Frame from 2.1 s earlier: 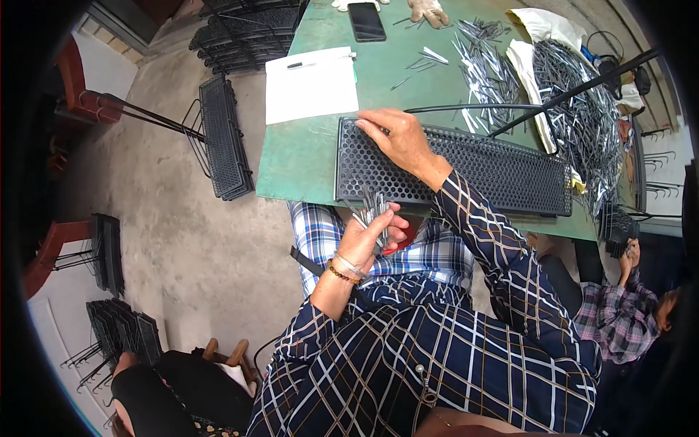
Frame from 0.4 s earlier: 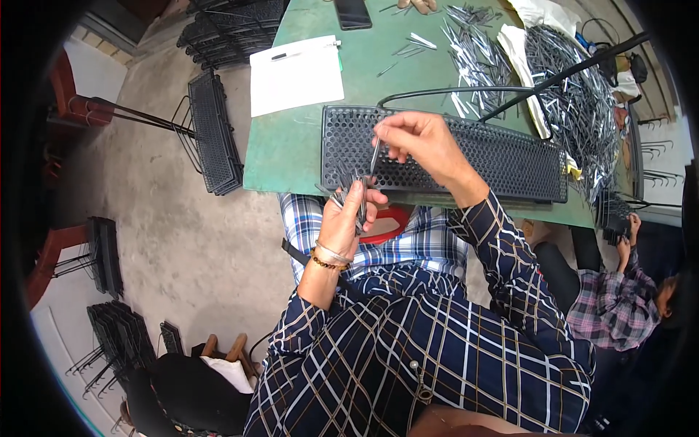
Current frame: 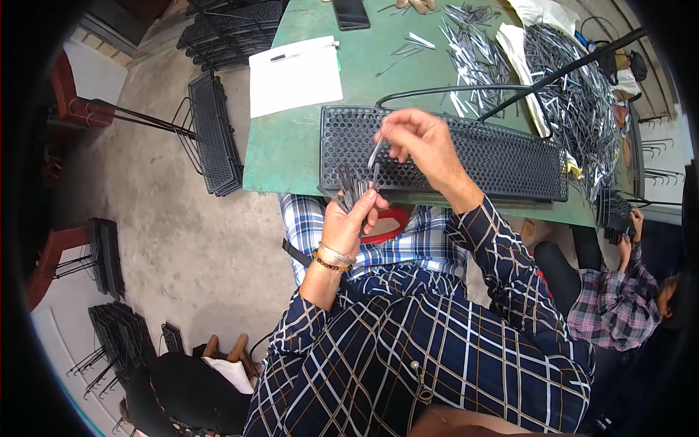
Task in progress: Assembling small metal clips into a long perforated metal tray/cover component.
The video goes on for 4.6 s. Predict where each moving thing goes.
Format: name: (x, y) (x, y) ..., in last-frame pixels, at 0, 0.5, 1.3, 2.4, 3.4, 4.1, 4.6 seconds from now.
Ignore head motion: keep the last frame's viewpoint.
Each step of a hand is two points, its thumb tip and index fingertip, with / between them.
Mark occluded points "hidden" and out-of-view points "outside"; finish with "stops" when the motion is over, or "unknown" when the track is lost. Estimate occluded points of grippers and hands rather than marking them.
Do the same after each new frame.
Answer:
bundle of thin metal clips: (355, 191) (365, 195) (363, 195) (370, 203) (379, 201) (387, 189) (395, 195)
thin metal clip: (376, 151) (360, 108) hidden hidden hidden hidden hidden
left hand: (372, 192)/(376, 192) (380, 198)/(387, 207) (376, 195)/(383, 195) (385, 202)/(393, 203) (393, 206)/(401, 203) (397, 193)/(404, 193) (407, 204)/(415, 200)
right hand: (386, 129)/(382, 126) (368, 102)/(369, 94) (364, 118)/(365, 111) (367, 114)/(367, 106) (377, 106)/(380, 99) (393, 173)/(390, 173) (409, 161)/(401, 157)

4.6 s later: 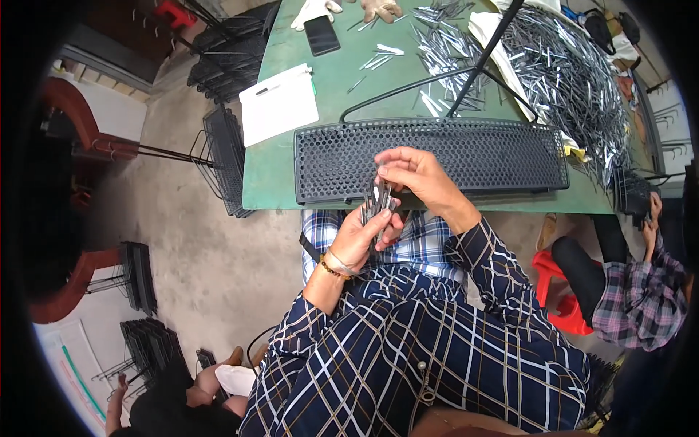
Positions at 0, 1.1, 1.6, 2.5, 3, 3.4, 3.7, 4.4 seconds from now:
bundle of thin metal clips: (377, 203) (366, 212) (368, 201) (367, 207) (366, 207) (367, 203) (368, 204) (393, 271)
left hand: (388, 211)/(398, 206) (377, 211)/(388, 208) (377, 202)/(386, 203) (377, 208)/(387, 206) (378, 208)/(386, 202) (377, 205)/(388, 200) (378, 204)/(389, 200) (400, 278)/(406, 277)
right hand: (384, 170)/(378, 167) (358, 131)/(358, 121) (371, 174)/(372, 181) unknown

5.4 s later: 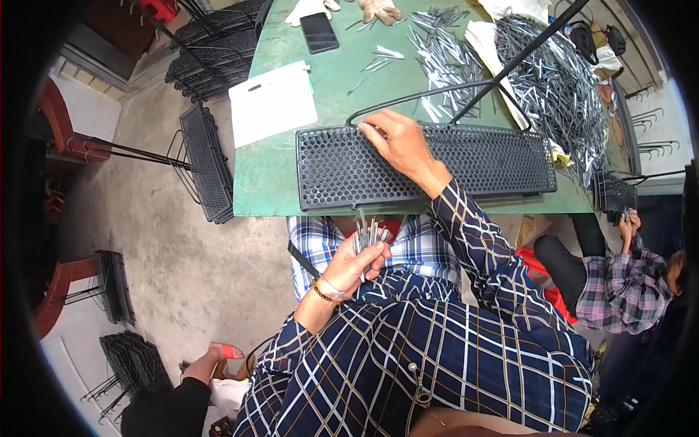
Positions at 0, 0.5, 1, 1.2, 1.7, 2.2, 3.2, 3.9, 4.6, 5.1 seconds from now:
bundle of thin metal clips: (368, 236) (369, 235) (358, 208) (367, 208) (373, 206) (375, 215) (367, 206) (379, 215) (376, 214) (355, 201)
thin metal clip: hidden hidden hidden hidden hidden hidden (393, 131) (386, 127) (393, 130) (385, 178)
left hand: (381, 245)/(384, 237) (383, 241)/(386, 233) (372, 212)/(376, 206) (380, 209)/(387, 208) (385, 210)/(391, 212) (387, 216)/(394, 214) (381, 208)/(384, 203) (391, 217)/(395, 214) (389, 215)/(394, 213) (376, 202)/(372, 195)
right hand: (365, 128)/(369, 123) (365, 133)/(369, 124) (372, 166)/(372, 169) (373, 185)/(371, 190) (390, 122)/(389, 118) (380, 130)/(381, 121) (400, 125)/(395, 119) (391, 123)/(388, 114) (400, 122)/(393, 113) (391, 172)/(377, 163)

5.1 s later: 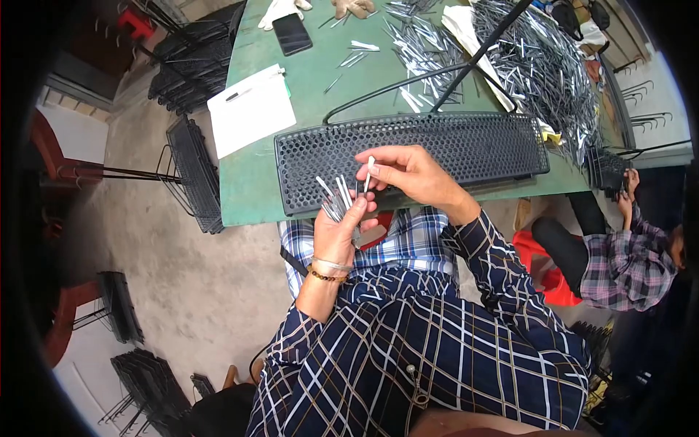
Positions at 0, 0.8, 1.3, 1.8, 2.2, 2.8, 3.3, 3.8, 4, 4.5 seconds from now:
bundle of thin metal clips: (340, 201) (357, 221) (353, 219) (353, 214) (359, 213) (368, 215) (352, 207) (364, 210) (360, 209) (367, 207)
left hand: (361, 200)/(358, 193) (375, 220)/(377, 214) (366, 219)/(370, 215) (364, 211)/(372, 211) (369, 214)/(376, 210) (378, 219)/(384, 211) (365, 207)/(374, 198) (376, 207)/(386, 202) stops
right hand: (373, 169)/(359, 160) (384, 208)/(376, 191) (380, 207)/(373, 197) (388, 131)/(382, 122) (372, 114)/(367, 106) (369, 128)/(364, 118) (368, 198)/(364, 194) (385, 109)/(383, 101) (381, 109)/(381, 102) (376, 127)/(377, 117)

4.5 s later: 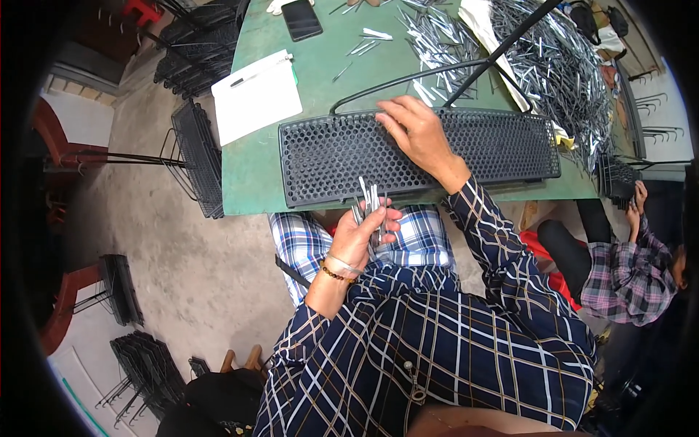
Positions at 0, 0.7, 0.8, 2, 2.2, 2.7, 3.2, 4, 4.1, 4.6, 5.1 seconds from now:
bundle of thin metal clips: (370, 202) (384, 218) (383, 221) (377, 212) (377, 209) (382, 214) (385, 215) (374, 208) (374, 208) (381, 216) (385, 218)
thin metal clip: hidden hidden hidden (403, 143) (403, 114) (404, 109) hidden hidden hidden hidden hidden
left hand: (382, 207)/(389, 204) (393, 215)/(402, 210) (394, 222)/(403, 218) (391, 212)/(397, 201) (392, 208)/(397, 199) (396, 212)/(401, 203) (400, 215)/(404, 207) (389, 201)/(395, 193) (391, 202)/(396, 194) (395, 210)/(402, 201) (400, 215)/(406, 204)
right hand: (383, 120)/(384, 110) (398, 105)/(397, 98) (396, 107)/(395, 99) (413, 128)/(405, 127) (415, 104)/(413, 99) (414, 101)/(410, 97) (406, 115)/(405, 107) (389, 187)/(386, 187) (390, 190)/(388, 190) (431, 109)/(429, 106) (413, 111)/(415, 103)

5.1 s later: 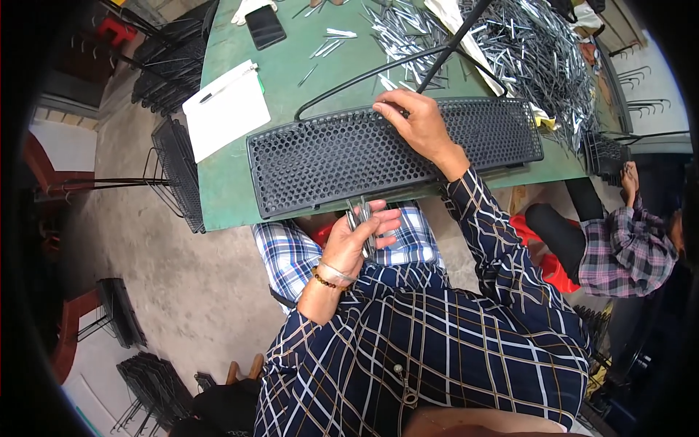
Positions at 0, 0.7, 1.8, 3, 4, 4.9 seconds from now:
bundle of thin metal clips: (362, 220) (353, 214) (332, 223) (308, 218) (324, 225) (311, 222)
left hand: (377, 216)/(383, 203) (367, 207)/(376, 196) (343, 216)/(352, 207) (317, 210)/(327, 196) (332, 216)/(341, 201) (318, 207)/(329, 193)
right hand: (381, 108)/(382, 100) (362, 183)/(360, 180) (257, 134)/(255, 125) (294, 191)/(300, 193) (262, 143)/(262, 135) (279, 138)/(278, 143)

